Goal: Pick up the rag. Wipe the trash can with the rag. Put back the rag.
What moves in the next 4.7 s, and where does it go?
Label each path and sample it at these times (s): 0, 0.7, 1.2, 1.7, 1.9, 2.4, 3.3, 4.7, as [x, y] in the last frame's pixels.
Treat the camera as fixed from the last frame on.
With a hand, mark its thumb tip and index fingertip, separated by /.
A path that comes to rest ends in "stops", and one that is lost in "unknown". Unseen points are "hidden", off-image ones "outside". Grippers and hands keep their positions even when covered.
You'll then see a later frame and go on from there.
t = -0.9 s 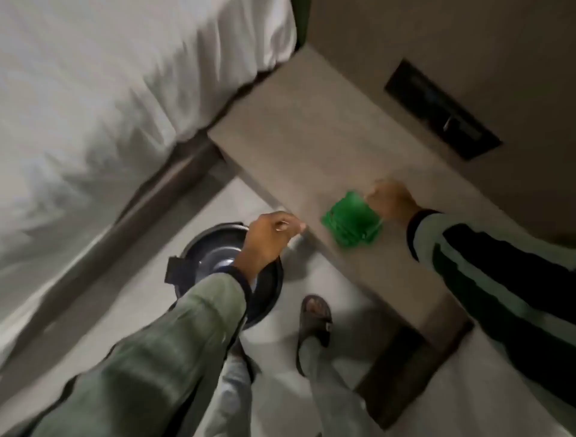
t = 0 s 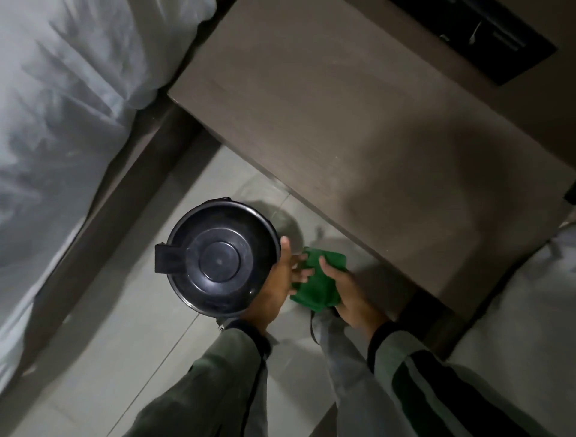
green rag: [318, 279] [264, 255] [241, 248] [211, 271] [246, 244] [237, 241] [217, 224] [277, 259]
black pedal trash can: [223, 259] [191, 276] [170, 291] [177, 294] [183, 293] [184, 270] [183, 233] [206, 234]
left hand: [288, 238]/[310, 257] [208, 283]/[158, 250] [157, 340]/[125, 283] [175, 355]/[143, 299] [182, 361]/[161, 296] [183, 268]/[146, 239] [207, 255]/[171, 209] [246, 260]/[218, 217]
right hand: [321, 258]/[312, 262] [263, 268]/[269, 245] [242, 260]/[248, 240] [218, 286]/[210, 265] [239, 242]/[241, 239] [238, 249]/[241, 233] [213, 242]/[211, 219] [281, 257]/[289, 239]

